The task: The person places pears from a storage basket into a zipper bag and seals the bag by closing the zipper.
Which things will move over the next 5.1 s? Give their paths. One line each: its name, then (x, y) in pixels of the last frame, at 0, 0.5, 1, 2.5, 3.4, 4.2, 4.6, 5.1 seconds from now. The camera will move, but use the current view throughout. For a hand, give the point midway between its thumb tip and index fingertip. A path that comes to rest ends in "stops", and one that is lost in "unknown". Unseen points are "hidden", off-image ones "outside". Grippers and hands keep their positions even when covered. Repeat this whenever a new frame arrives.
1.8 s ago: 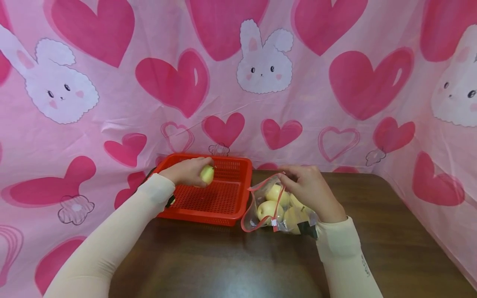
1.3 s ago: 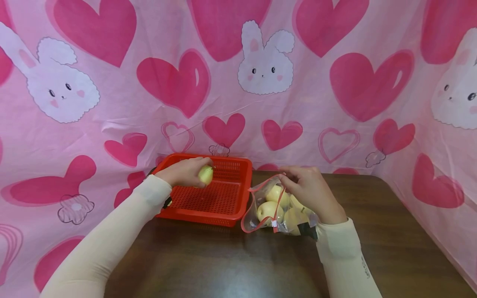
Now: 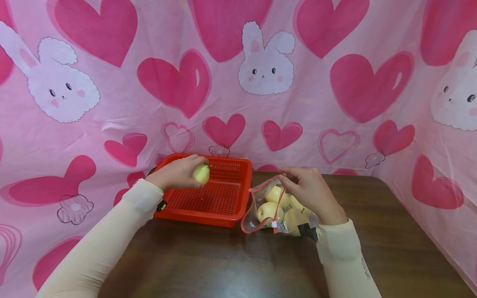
yellow pear: (200, 174) (199, 173) (200, 175) (214, 195) (229, 203) (250, 209) (257, 215) (258, 211)
left hand: (204, 179) (204, 178) (203, 180) (219, 200) (236, 208) (258, 216) (264, 222) (266, 215)

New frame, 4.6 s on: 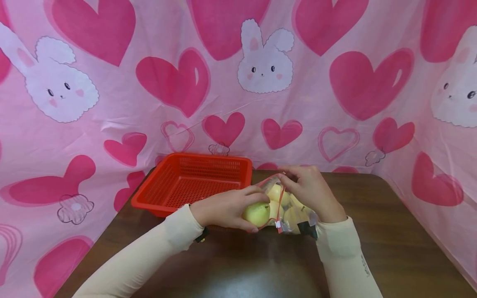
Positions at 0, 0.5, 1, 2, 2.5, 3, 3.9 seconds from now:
yellow pear: (256, 214) (258, 209) (265, 213) hidden hidden hidden (263, 222)
left hand: (263, 221) (265, 213) (272, 218) (267, 233) (267, 233) (269, 233) (267, 227)

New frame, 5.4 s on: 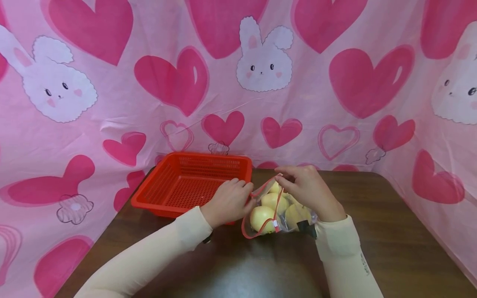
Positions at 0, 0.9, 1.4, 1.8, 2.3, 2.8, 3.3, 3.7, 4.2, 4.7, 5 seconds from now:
yellow pear: (262, 219) (273, 218) (276, 222) (282, 225) (282, 228) (269, 214) (263, 211) (270, 207) (281, 203) (282, 200) (286, 201)
clear zipper bag with cartoon print: (279, 209) (282, 203) (281, 204) (281, 206) (281, 207) (275, 202) (267, 197) (271, 197) (281, 194) stops
left hand: (253, 199) (260, 183) (260, 177) (259, 174) (256, 168) (257, 153) (256, 152) (252, 152) (251, 164) (249, 172) (250, 170)
right hand: (276, 178) (286, 171) (293, 168) (294, 169) (294, 174) (291, 198) (280, 220) (293, 215) (306, 197) (308, 194) (316, 191)

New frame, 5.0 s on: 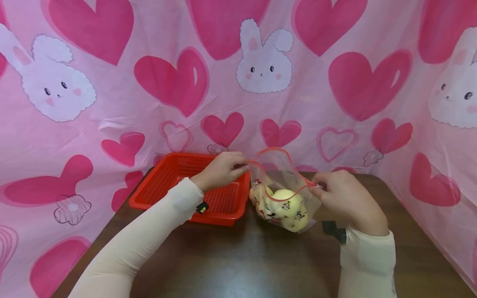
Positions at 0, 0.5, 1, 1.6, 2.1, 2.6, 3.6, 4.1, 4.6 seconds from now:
yellow pear: (285, 202) (291, 206) (285, 217) (277, 220) (264, 214) (264, 216) (262, 217) (258, 217) (257, 215)
clear zipper bag with cartoon print: (283, 195) (287, 203) (283, 221) (280, 222) (263, 218) (263, 221) (260, 222) (255, 222) (254, 218)
left hand: (250, 171) (243, 175) (229, 190) (234, 192) (213, 179) (211, 187) (207, 187) (202, 190) (198, 189)
right hand: (315, 193) (332, 188) (337, 196) (329, 198) (327, 197) (323, 199) (320, 196) stops

